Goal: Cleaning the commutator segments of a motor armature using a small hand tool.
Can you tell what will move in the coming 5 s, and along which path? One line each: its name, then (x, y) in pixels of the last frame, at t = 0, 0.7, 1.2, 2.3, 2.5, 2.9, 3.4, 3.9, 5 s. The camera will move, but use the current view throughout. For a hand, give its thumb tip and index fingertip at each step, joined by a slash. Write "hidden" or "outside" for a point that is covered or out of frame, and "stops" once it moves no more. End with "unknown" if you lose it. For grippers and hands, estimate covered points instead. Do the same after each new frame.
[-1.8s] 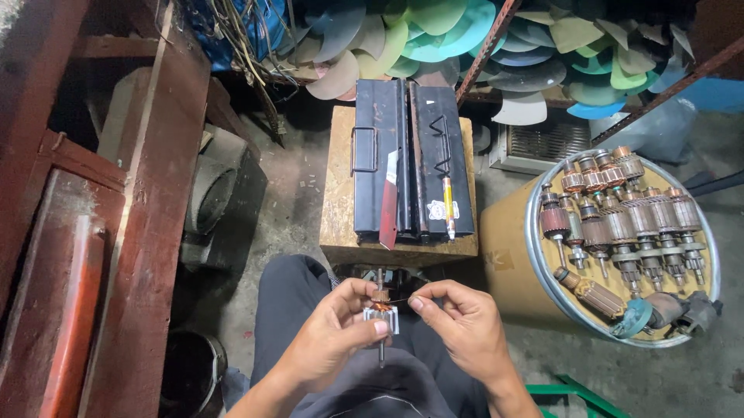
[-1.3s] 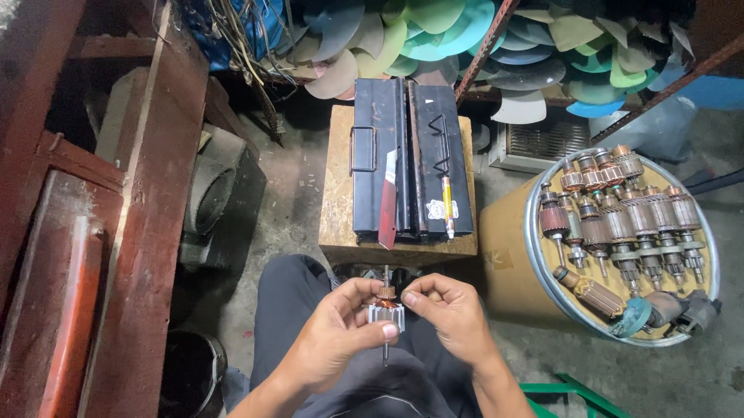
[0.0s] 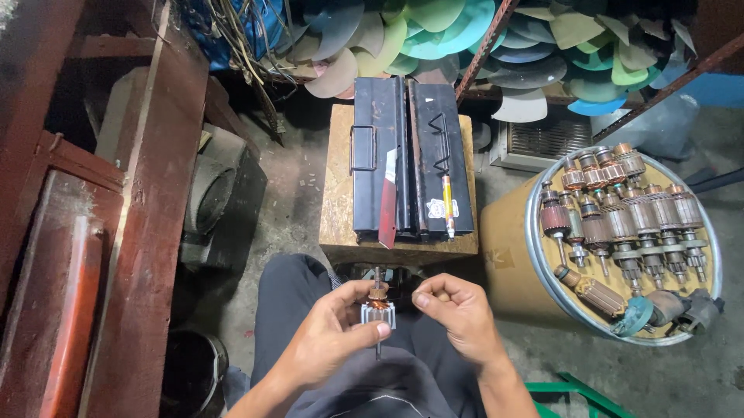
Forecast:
small motor armature with silver core and copper windings: (378, 311) (383, 316) (382, 313) (386, 304) (388, 306) (394, 306) (394, 311) (400, 308) (406, 311)
left hand: (382, 334)/(388, 293) (380, 332)/(389, 297) (381, 327)/(386, 293) (392, 324)/(388, 291) (396, 324)/(387, 291) (385, 328)/(391, 293) (370, 308)/(377, 313) (368, 304)/(372, 305) (371, 297)/(375, 298)
right hand: (421, 302)/(417, 299) (424, 298)/(420, 294) (425, 298)/(422, 294) (409, 308)/(393, 295) (402, 314)/(390, 299) (407, 303)/(390, 302) (411, 303)/(389, 308) (419, 301)/(395, 299) (428, 302)/(397, 301)

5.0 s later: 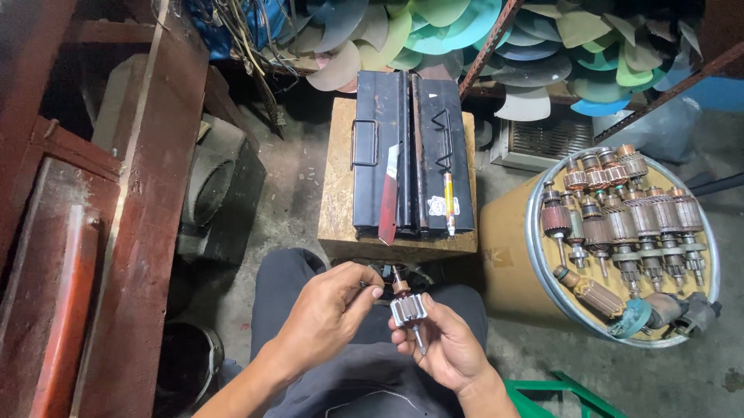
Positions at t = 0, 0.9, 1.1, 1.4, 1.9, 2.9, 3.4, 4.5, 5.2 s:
small motor armature with silver core and copper windings: (407, 307) (394, 312) (394, 311) (395, 309) (396, 306) (401, 304) (401, 305) (441, 310) (436, 317)
left hand: (373, 292)/(377, 293) (394, 291)/(396, 288) (397, 283)/(395, 280) (390, 279)/(391, 285) (381, 274)/(384, 281) (377, 277)/(385, 283) (399, 285)/(398, 282) (406, 287)/(409, 295) (396, 290)/(399, 297)
right hand: (429, 299)/(398, 297) (408, 305)/(395, 310) (407, 306)/(394, 310) (408, 305)/(396, 310) (412, 301)/(396, 302) (421, 296)/(397, 301) (418, 298)/(403, 310) (465, 303)/(442, 314) (457, 310)/(436, 318)

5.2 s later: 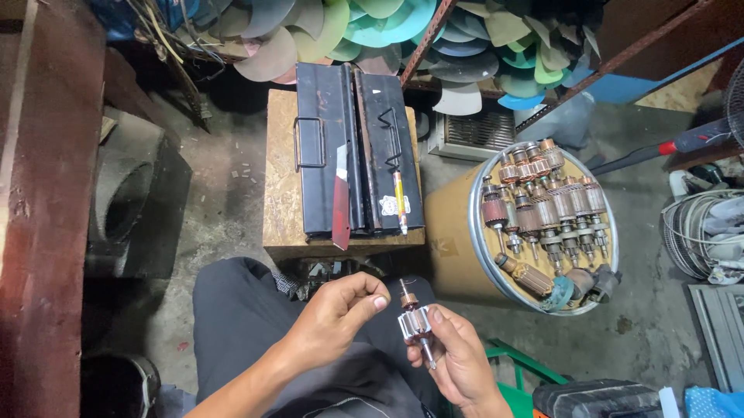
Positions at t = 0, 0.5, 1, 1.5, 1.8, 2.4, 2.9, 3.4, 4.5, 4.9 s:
small motor armature with silver core and copper windings: (415, 322) (410, 322) (403, 322) (406, 325) (406, 325) (410, 315) (402, 317) (401, 315) (400, 320) (398, 321)
left hand: (380, 303)/(383, 309) (392, 302)/(395, 306) (413, 300)/(408, 301) (412, 291)/(407, 293) (398, 285)/(395, 290) (382, 297)/(387, 303) (375, 300)/(378, 303) (374, 305)/(383, 302) (371, 322)/(396, 311) (375, 326)/(396, 315)
right hand: (435, 312)/(414, 321) (427, 313)/(408, 321) (421, 314)/(404, 323) (423, 318)/(409, 330) (425, 316)/(405, 322) (434, 312)/(406, 314) (416, 320)/(406, 320) (413, 319)/(403, 316) (403, 332)/(403, 308) (403, 332)/(403, 308)

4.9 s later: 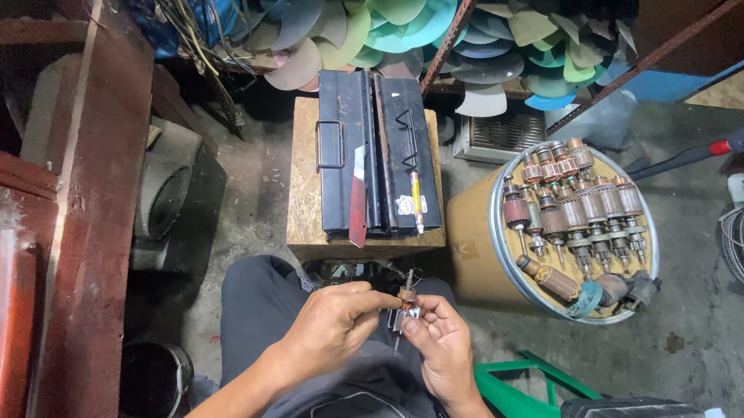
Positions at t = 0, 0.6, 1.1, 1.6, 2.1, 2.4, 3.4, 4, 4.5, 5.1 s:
small motor armature with silver core and copper windings: (403, 315) (405, 315) (418, 286) (407, 303) (386, 318) (378, 309) (365, 294) (371, 308) (373, 313) (375, 316)
left hand: (374, 315)/(395, 305) (379, 319)/(394, 303) (386, 369)/(402, 349) (366, 335)/(362, 316) (370, 333)/(375, 290) (368, 325)/(379, 283) (357, 311)/(334, 290) (363, 320)/(363, 285) (367, 324)/(375, 289) (358, 318)/(380, 292)
right hand: (407, 326)/(409, 303) (408, 328)/(408, 302) (422, 300)/(421, 272) (429, 308)/(402, 281) (399, 322)/(378, 301) (394, 320)/(383, 276) (382, 346)/(384, 311) (391, 325)/(385, 308) (405, 321)/(385, 306) (414, 313)/(393, 303)

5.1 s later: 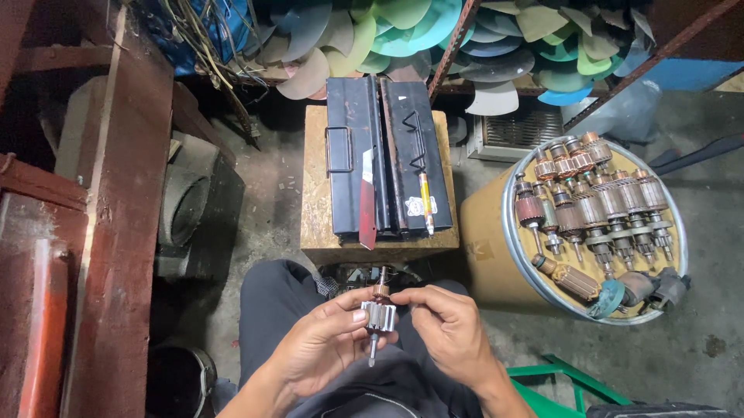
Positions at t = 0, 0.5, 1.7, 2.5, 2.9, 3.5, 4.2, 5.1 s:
left hand: (361, 317)/(385, 291) (361, 311)/(385, 287) (365, 308)/(387, 288) (358, 300)/(384, 300) (357, 305)/(385, 294) (362, 308)/(385, 285) (374, 320)/(385, 287) (357, 321)/(387, 282)
right hand: (419, 312)/(397, 301) (421, 312)/(406, 305) (410, 307)/(398, 297) (404, 300)/(392, 294) (400, 299)/(387, 285) (403, 300)/(391, 291) (403, 307)/(391, 300) (401, 307)/(389, 302)

